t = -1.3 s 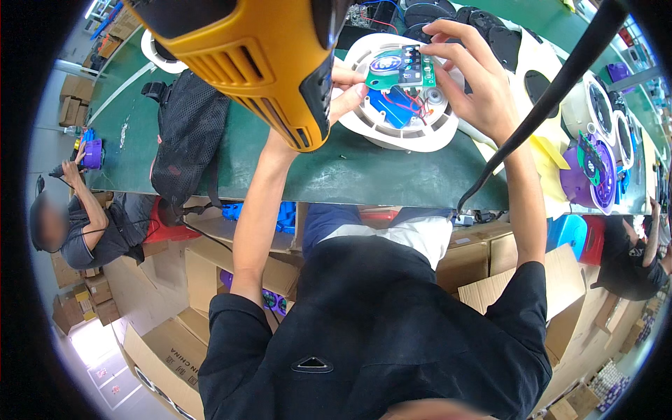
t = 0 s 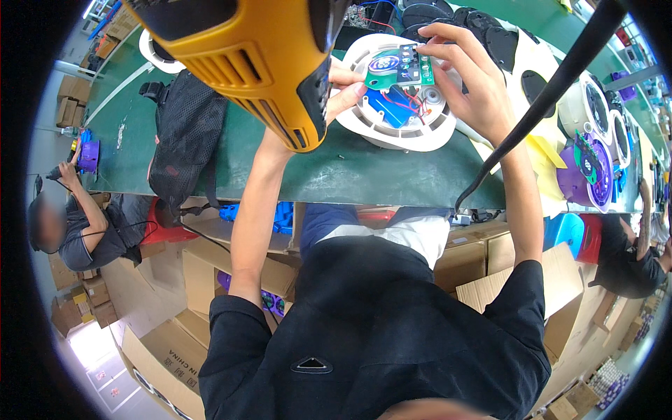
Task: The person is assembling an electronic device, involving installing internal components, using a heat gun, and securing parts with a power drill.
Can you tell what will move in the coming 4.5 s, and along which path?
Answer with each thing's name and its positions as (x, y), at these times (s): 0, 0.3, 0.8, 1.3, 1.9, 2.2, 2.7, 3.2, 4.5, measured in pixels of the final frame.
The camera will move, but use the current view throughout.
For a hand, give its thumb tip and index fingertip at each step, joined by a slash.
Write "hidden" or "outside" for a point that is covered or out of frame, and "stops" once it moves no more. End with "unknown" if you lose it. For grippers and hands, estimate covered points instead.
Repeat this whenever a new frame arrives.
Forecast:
green circuit board: (399, 68) (399, 68) (399, 68) (398, 68) (405, 70) (394, 67) (393, 81) (391, 98) hidden
white round device housing with blue battery: (397, 96) (397, 96) (397, 96) (396, 95) (404, 96) (395, 94) (402, 104) (398, 129) (395, 106)
yellow and black power drill: (260, 61) (260, 61) (260, 61) (260, 61) (260, 61) (260, 61) (349, 86) (327, 75) (335, 57)
left hand: (359, 94)/(361, 82) (360, 94)/(362, 82) (359, 94)/(362, 83) (360, 95)/(360, 83) (365, 90)/(365, 80) (362, 73)/(359, 72) (359, 71)/(351, 41) (346, 107)/(347, 100) (354, 90)/(356, 76)
right hand: (439, 64)/(422, 45) (438, 64)/(424, 47) (438, 64)/(426, 47) (431, 72)/(423, 48) (441, 80)/(422, 24) (394, 97)/(368, 41) (389, 61)/(389, 40) (400, 78)/(375, 76) (384, 86)/(365, 67)

